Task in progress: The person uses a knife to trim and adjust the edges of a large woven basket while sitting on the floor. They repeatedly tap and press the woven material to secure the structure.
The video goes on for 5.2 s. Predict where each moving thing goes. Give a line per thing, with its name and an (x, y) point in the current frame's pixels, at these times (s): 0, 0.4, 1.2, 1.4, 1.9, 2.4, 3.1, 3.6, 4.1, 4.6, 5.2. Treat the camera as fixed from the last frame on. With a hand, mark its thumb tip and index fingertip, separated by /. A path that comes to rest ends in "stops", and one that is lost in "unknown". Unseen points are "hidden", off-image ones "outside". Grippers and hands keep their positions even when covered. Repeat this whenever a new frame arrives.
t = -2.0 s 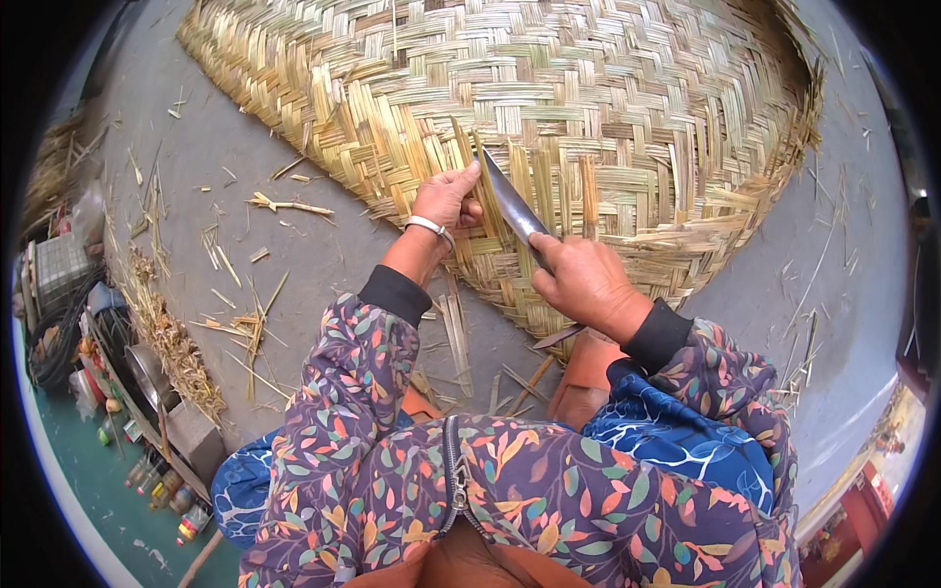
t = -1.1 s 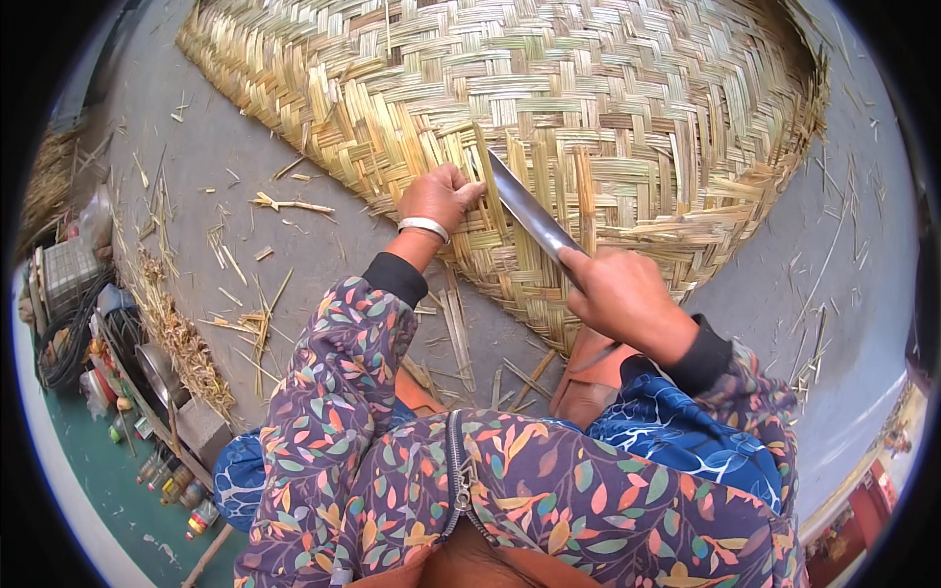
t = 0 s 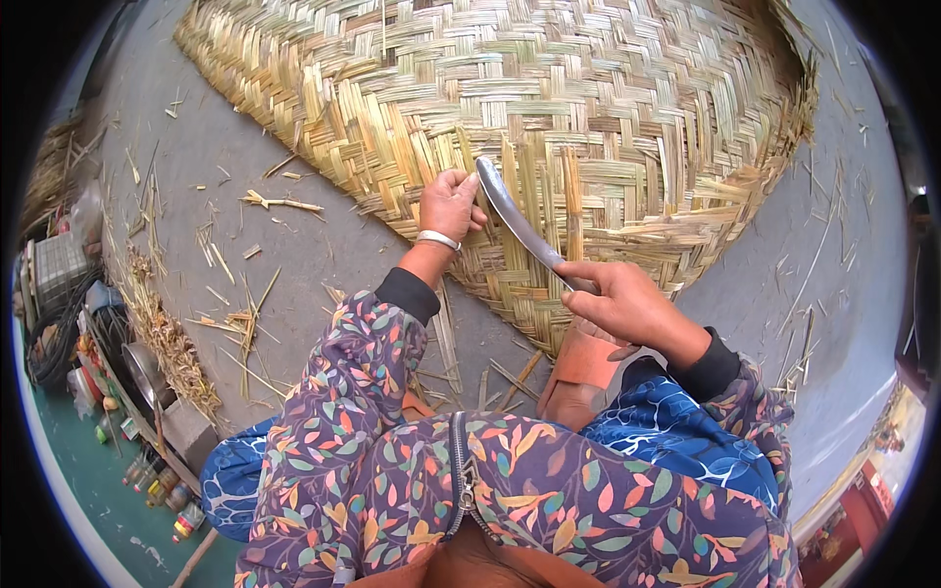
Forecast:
long curved steel knife: (535, 244) (530, 227) (558, 259) (559, 253) (552, 256) (545, 242) (533, 229) (532, 229) (581, 269) (562, 280) (570, 266)
left hand: (477, 175)/(477, 182) (477, 170)/(479, 189) (486, 201)/(464, 204) (484, 185)/(473, 184) (498, 197)/(482, 217) (507, 197)/(500, 212) (506, 210)/(497, 231) (506, 203)/(490, 223) (507, 221)/(474, 226) (528, 225)/(527, 229) (520, 219)/(515, 236)
right hand: (571, 301)/(565, 274) (557, 280)/(555, 255) (606, 323)/(594, 289) (612, 337)/(595, 296) (594, 321)/(582, 285) (568, 296)/(561, 263) (546, 275)/(541, 233) (546, 279)/(540, 233) (645, 340)/(620, 294) (622, 358)/(595, 313) (612, 334)/(599, 304)

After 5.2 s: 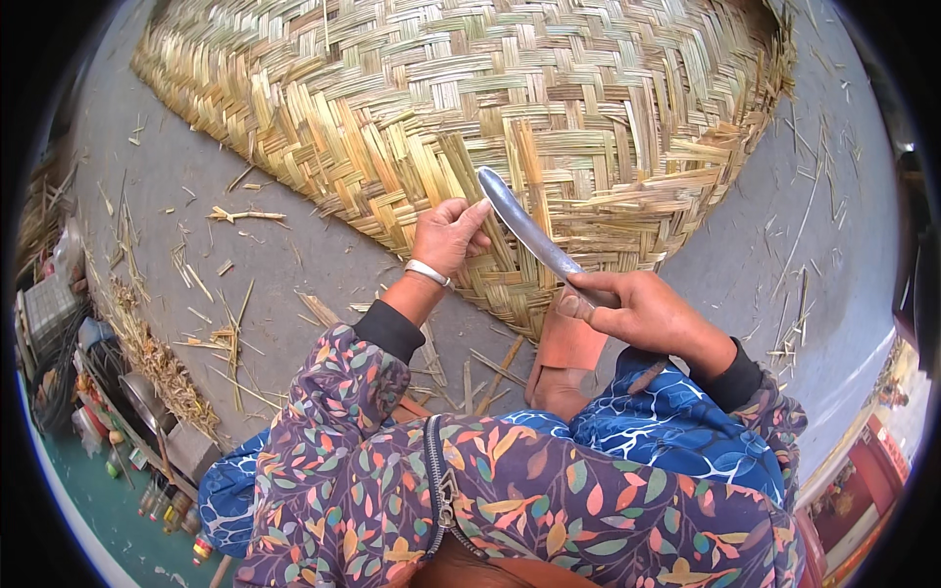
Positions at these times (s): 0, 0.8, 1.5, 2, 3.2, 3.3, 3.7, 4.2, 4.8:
long curved steel knife: (543, 247) (518, 237) (575, 249) (543, 274) (536, 244) (534, 244) (540, 243) (603, 254) (582, 225)
left hand: (487, 202)/(484, 220) (488, 200)/(477, 222) (501, 226)/(473, 229) (520, 213)/(512, 213) (519, 238)/(514, 259) (514, 236)/(511, 254) (516, 247)/(491, 247) (496, 208)/(486, 202) (529, 160)/(503, 143)
right hand: (593, 317)/(578, 284) (530, 284)/(524, 239) (630, 317)/(607, 272) (614, 359)/(582, 307) (543, 291)/(540, 250) (544, 293)/(540, 250) (555, 296)/(547, 251) (681, 312)/(649, 273) (650, 266)/(623, 221)

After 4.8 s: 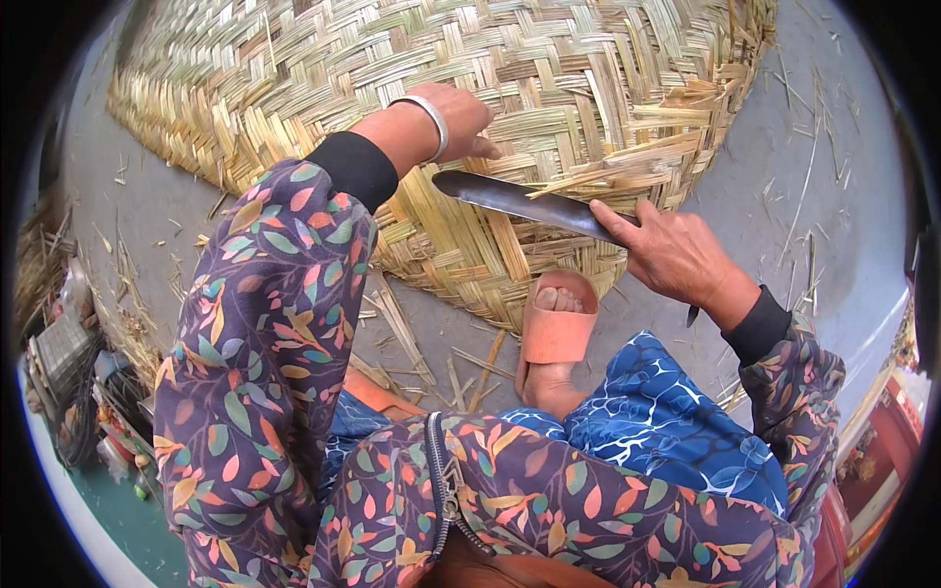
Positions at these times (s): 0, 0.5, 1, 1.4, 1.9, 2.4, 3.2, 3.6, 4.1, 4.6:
long curved steel knife: (556, 212) (555, 206) (547, 205) (545, 224) (561, 271) (565, 264) (555, 266) (543, 269) stops
left hand: (491, 149)/(461, 134) (469, 148)/(466, 147) (542, 201)/(520, 211) (477, 298)/(482, 269) (501, 217)/(492, 217) (510, 215)/(506, 237) (498, 211)/(496, 236) (506, 227)/(500, 251) (506, 232)/(497, 255) (510, 220)/(502, 243)
right hand: (635, 249)/(600, 203) (609, 247)/(587, 201) (598, 248)/(578, 204) (591, 292)/(579, 242) (611, 338)/(598, 300) (618, 325)/(606, 292) (583, 320)/(579, 278) (557, 320)/(561, 281) (565, 328)/(565, 286) (556, 313)/(554, 267)

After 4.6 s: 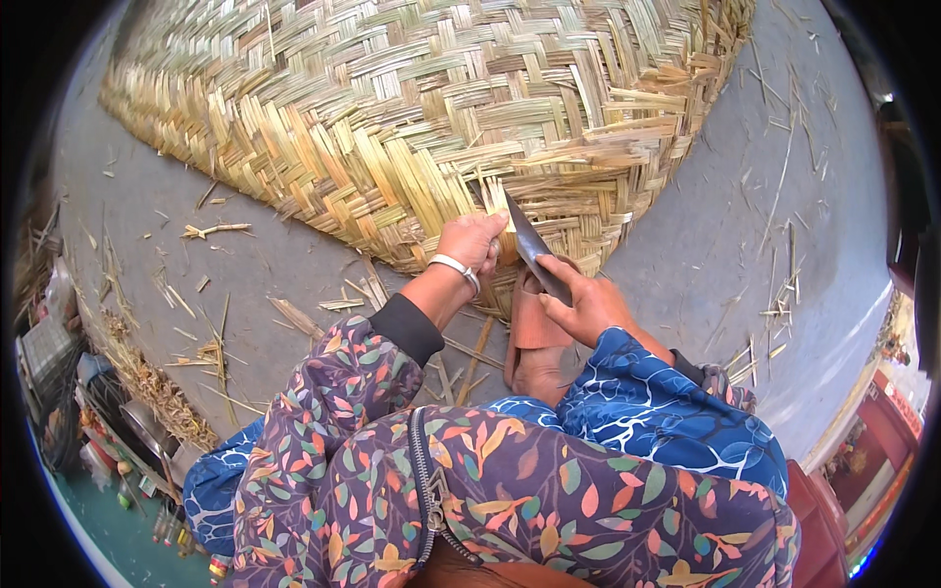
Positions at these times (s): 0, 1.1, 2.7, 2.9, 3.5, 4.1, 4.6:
long curved steel knife: (537, 254) (571, 243) (413, 29) (749, 54) (704, 18) (675, 15) (672, 10)
left hand: (504, 209)/(495, 231) (503, 228)/(472, 231) (503, 252)/(487, 246) (508, 255)/(490, 255) (644, 199)/(655, 146) (618, 189)/(629, 155) (614, 176)/(628, 149)
right hand: (549, 301)/(546, 257) (630, 304)/(599, 265) (490, 128)/(462, 45) (713, 116)/(752, 67) (685, 56)/(700, 33) (661, 58)/(675, 29) (662, 58)/(673, 28)

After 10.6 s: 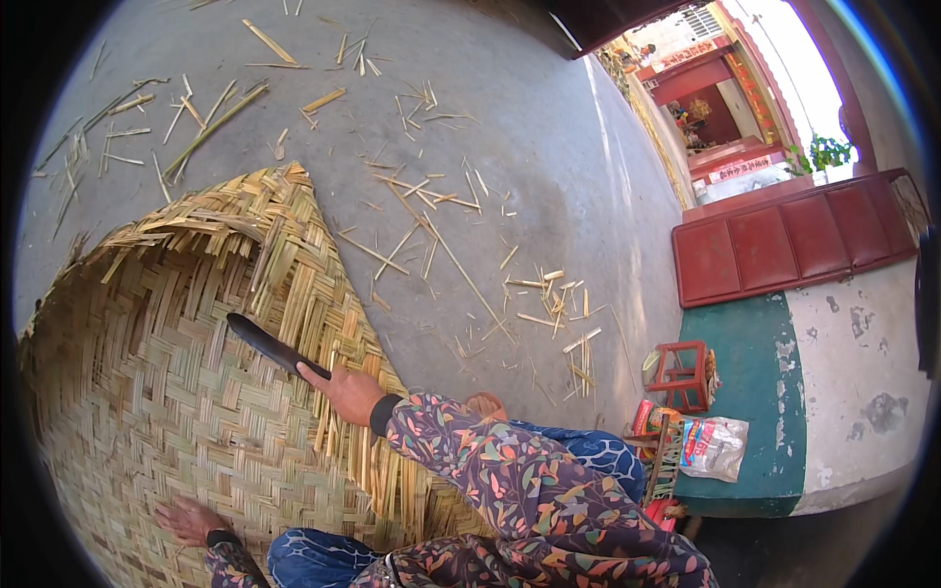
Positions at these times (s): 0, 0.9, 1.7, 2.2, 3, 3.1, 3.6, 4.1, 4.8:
long curved steel knife: (282, 356) (283, 357) (284, 356) (285, 356) (286, 356) (285, 356) (287, 357) (298, 353) (306, 342)
right hand: (340, 394)/(303, 361) (340, 396)/(303, 361) (342, 397)/(304, 362) (343, 397)/(305, 362) (345, 398)/(306, 363) (345, 397)/(306, 363) (346, 396)/(307, 363) (350, 391)/(313, 361) (357, 387)/(324, 347)

